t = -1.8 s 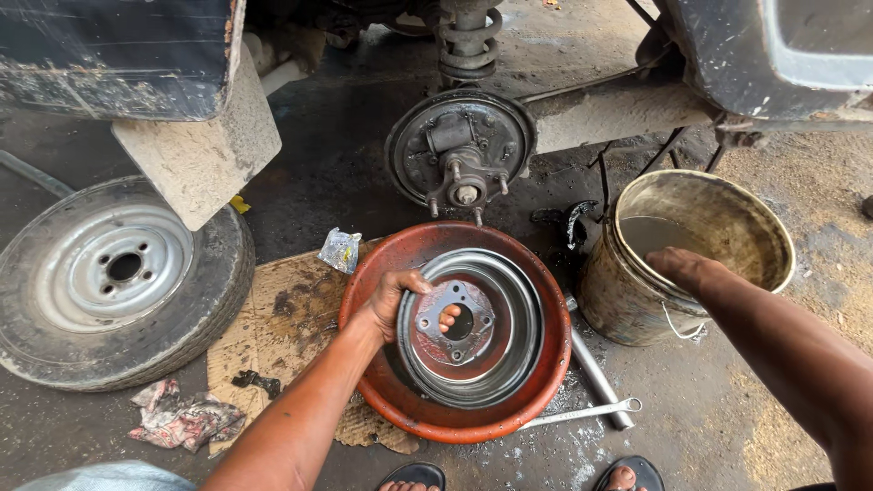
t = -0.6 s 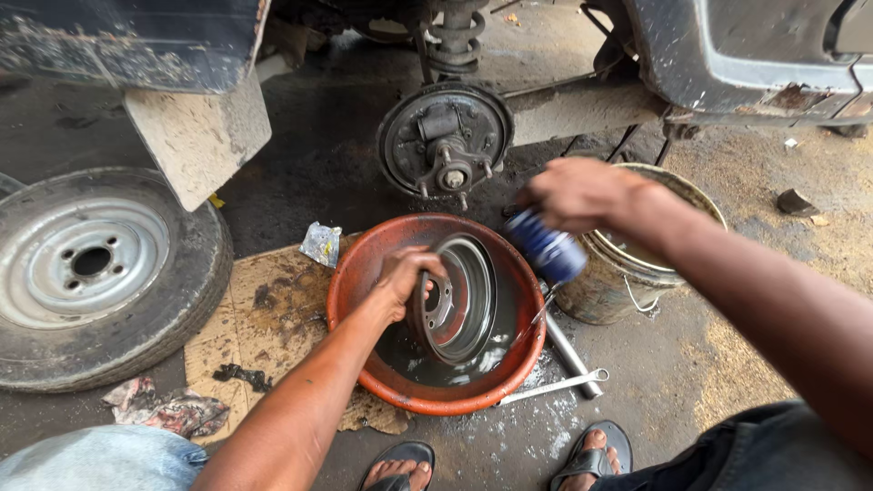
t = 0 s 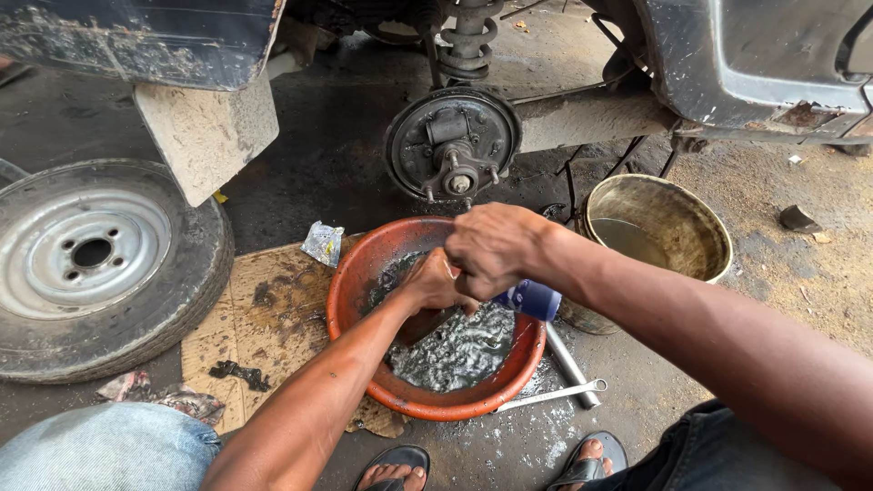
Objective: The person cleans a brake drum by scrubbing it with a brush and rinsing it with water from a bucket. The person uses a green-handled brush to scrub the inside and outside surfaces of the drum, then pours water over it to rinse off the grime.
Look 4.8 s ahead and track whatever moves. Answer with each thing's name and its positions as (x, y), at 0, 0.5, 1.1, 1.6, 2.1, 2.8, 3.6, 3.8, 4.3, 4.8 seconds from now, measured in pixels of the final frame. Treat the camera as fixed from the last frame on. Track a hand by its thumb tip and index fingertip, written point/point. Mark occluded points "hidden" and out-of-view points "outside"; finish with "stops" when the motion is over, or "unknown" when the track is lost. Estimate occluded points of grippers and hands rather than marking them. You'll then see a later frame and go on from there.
metal brake drum: (428, 316) (453, 296) (457, 319) (466, 274) (463, 263) (421, 252) (408, 272) (417, 278) (435, 277) (471, 216)
small blue cup: (532, 299) (547, 270) (531, 303) (503, 298) (447, 330) stops
left hand: (480, 314)/(453, 262) (417, 265)/(421, 267) (437, 259)/(440, 244) (469, 322)/(468, 237) (462, 300)/(463, 220) (317, 222)/(386, 230) (340, 280)/(389, 262) (363, 269)/(395, 270) (364, 241)/(391, 246) (400, 162)/(425, 175)
right hand: (469, 289)/(494, 266) (515, 247)/(540, 241) (464, 292)/(471, 274) (520, 283)/(533, 282) (504, 272)/(502, 244) (461, 207)/(502, 244) (451, 264)/(469, 247) (442, 282)/(452, 269) (481, 253)/(483, 231) (516, 163)/(508, 132)

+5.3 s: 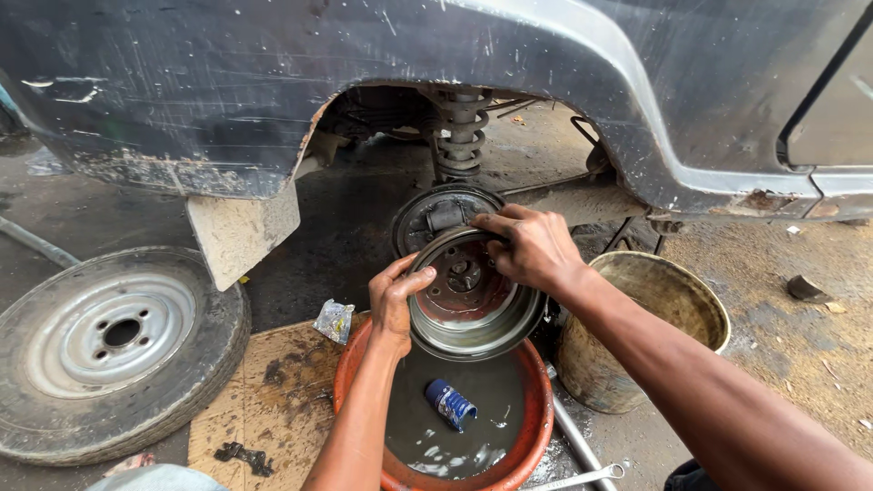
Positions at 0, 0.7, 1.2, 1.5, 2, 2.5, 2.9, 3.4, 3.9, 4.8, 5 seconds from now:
metal brake drum: (473, 292) (470, 293) (467, 295) (464, 295) (459, 289) (460, 284) stops
green-handled screwdriver-like tool: hidden hidden hidden hidden hidden hidden hidden hidden (495, 389) (554, 311) (554, 314)
left hand: (429, 273)/(429, 255) (427, 278)/(428, 249) (427, 279)/(429, 248) (423, 281)/(422, 253) (426, 277)/(417, 260) (419, 333)/(405, 344) (456, 371)/(460, 339) (421, 374)/(424, 359) (393, 362)/(405, 354) (413, 284)/(392, 285) (417, 276)/(396, 283)
right hand: (498, 244)/(477, 219) (495, 245)/(469, 221) (498, 251)/(474, 228) (494, 255)/(468, 234) (483, 267)/(483, 245) (500, 365)/(509, 360) (493, 434)/(483, 395) (481, 431)/(468, 416) (512, 402)/(518, 393) (565, 322)/(555, 304) (565, 323)/(562, 306)

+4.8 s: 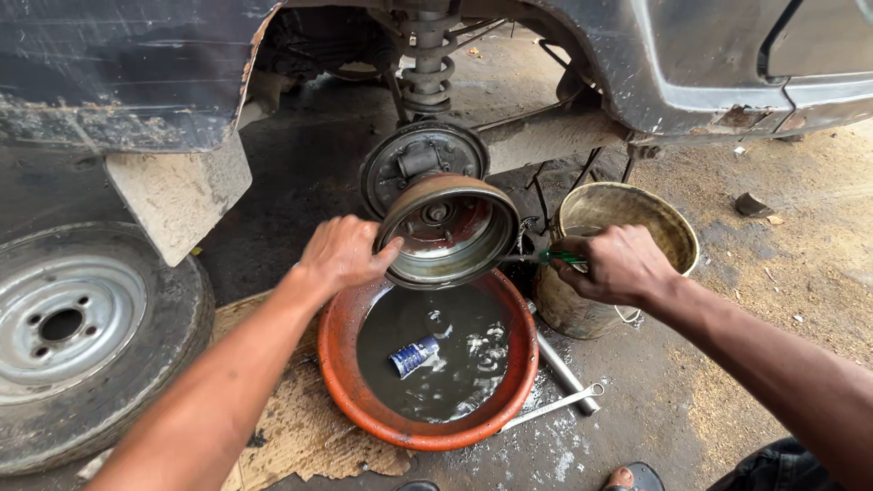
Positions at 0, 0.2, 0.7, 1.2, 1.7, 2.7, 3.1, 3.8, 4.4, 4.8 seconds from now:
green-handled screwdriver-like tool: (548, 256) (548, 259) (535, 276) (509, 298) (510, 293) (530, 277) (515, 286) (499, 297) (486, 299) (503, 300)
left hand: (400, 243)/(377, 246) (404, 234)/(381, 243) (458, 210)/(425, 194) (463, 216)/(439, 182) (464, 219)/(444, 188) (452, 216)/(435, 188) (448, 219)/(433, 188) (450, 219)/(433, 189) (439, 216)/(420, 186) (433, 223)/(419, 192)
right hand: (561, 266)/(548, 250) (561, 268)/(555, 250) (541, 283)/(545, 273) (518, 309)/(516, 285) (518, 302)/(518, 284) (536, 286)/(532, 274) (525, 290)/(526, 272) (502, 306)/(505, 292) (482, 298)/(486, 297) (498, 305)/(500, 302)

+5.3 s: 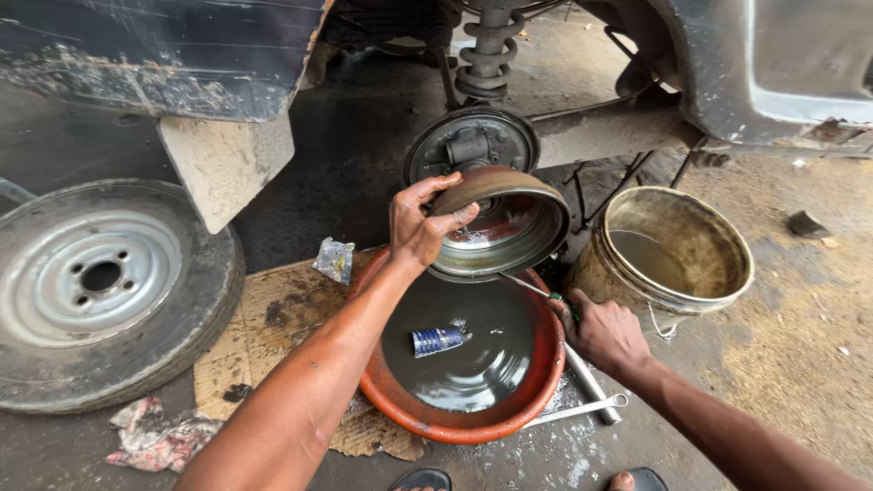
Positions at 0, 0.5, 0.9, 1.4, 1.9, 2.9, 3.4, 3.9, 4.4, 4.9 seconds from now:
metal brake drum: (496, 224) (494, 229) (492, 227) (487, 228) (483, 226) (483, 232) (488, 225) (484, 228) stops
green-handled screwdriver-like tool: (554, 297) (479, 323) (521, 303) (495, 303) (542, 301) (485, 304) (571, 288) (570, 243) (562, 252) (519, 268)
left hand: (476, 209)/(460, 175) (479, 208)/(461, 175) (473, 204)/(456, 172) (478, 204)/(459, 171) (473, 202)/(454, 170) (476, 208)/(457, 175) (473, 204)/(457, 172) (471, 201)/(455, 169) (469, 205)/(454, 172) (467, 191)/(463, 178)
right hand: (555, 307)/(570, 302) (469, 321)/(477, 342) (511, 311)/(514, 295) (481, 329)/(493, 322) (539, 322)/(546, 299) (479, 323)/(486, 319) (562, 293)/(575, 302) (583, 239)/(590, 262) (572, 257)/(565, 278) (496, 234)/(520, 247)

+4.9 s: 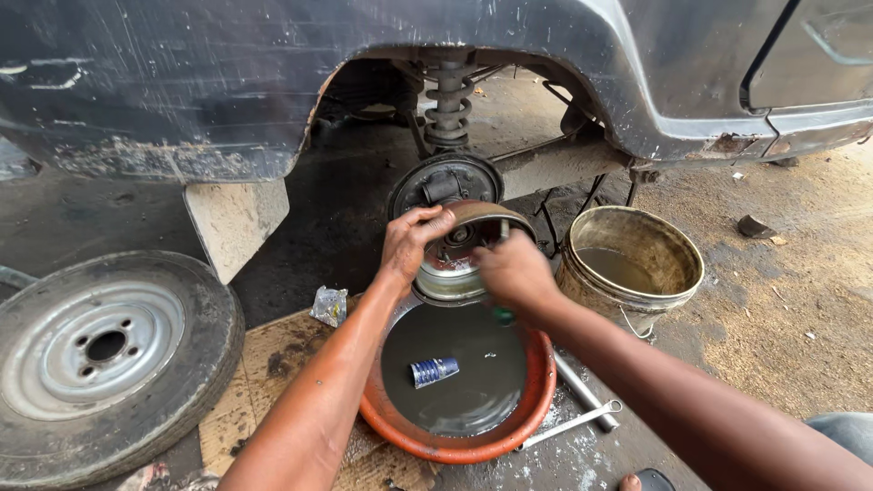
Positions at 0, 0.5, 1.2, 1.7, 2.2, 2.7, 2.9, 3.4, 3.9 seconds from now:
green-handled screwdriver-like tool: (503, 280) (444, 317) (463, 321) (423, 357) (569, 281) (522, 228) (522, 228) (470, 354) (533, 333)
left hand: (449, 219)/(444, 210) (458, 219)/(450, 208) (468, 215)/(457, 207) (474, 214)/(462, 205) (475, 217)/(461, 209) (474, 211)/(462, 206) (475, 211)/(464, 204) (477, 211)/(462, 203) (462, 211)/(451, 207)
right hand: (479, 252)/(502, 262) (463, 342)/(462, 317) (470, 330)/(462, 324) (410, 329)/(416, 329) (531, 238)/(529, 249) (524, 229)/(542, 241) (519, 235)/(540, 257) (487, 301)/(469, 323) (522, 285)/(518, 294)

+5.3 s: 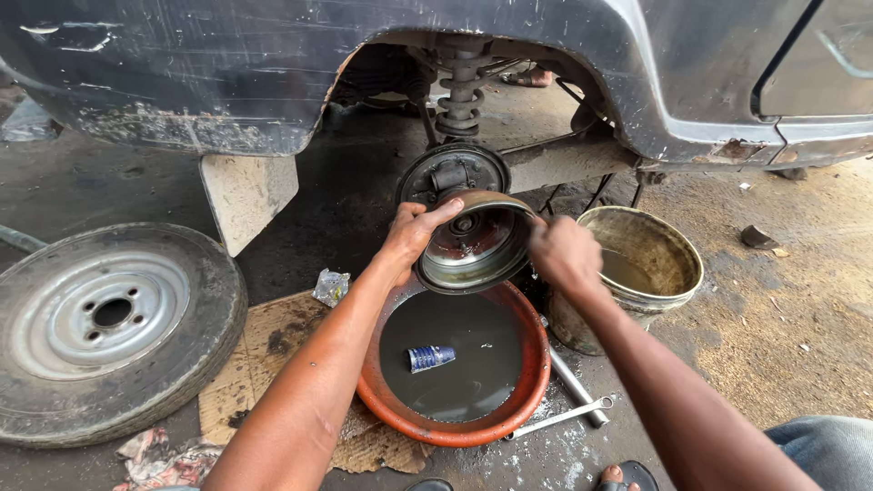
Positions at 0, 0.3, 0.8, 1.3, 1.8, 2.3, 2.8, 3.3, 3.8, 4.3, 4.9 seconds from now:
small blue cup: (430, 357) (430, 357) (430, 357) (430, 357) (430, 357) (430, 357) (430, 357) (430, 357) (430, 357) (430, 357) (441, 337)
green-handled screwdriver-like tool: (535, 218) (478, 357) (543, 343) (507, 291) (573, 306) (468, 352) (492, 297) (520, 278) (548, 309) (578, 342) (533, 374)
left hand: (459, 206)/(424, 208) (455, 205)/(432, 214) (451, 207)/(431, 215) (460, 210)/(440, 218) (467, 201)/(440, 212) (471, 202)/(439, 210) (472, 204)/(444, 216) (464, 206)/(439, 215) (463, 203)/(434, 216) (423, 211)/(420, 243) (427, 368)/(423, 354)
right hand: (535, 221)/(546, 239) (479, 292)/(468, 312) (499, 285)/(506, 308) (468, 244)/(460, 244) (544, 233)/(540, 254) (479, 290)/(467, 306) (453, 239)/(445, 249) (508, 280)/(527, 293) (497, 276)/(521, 287) (537, 289)/(535, 288) (490, 382)/(495, 378)

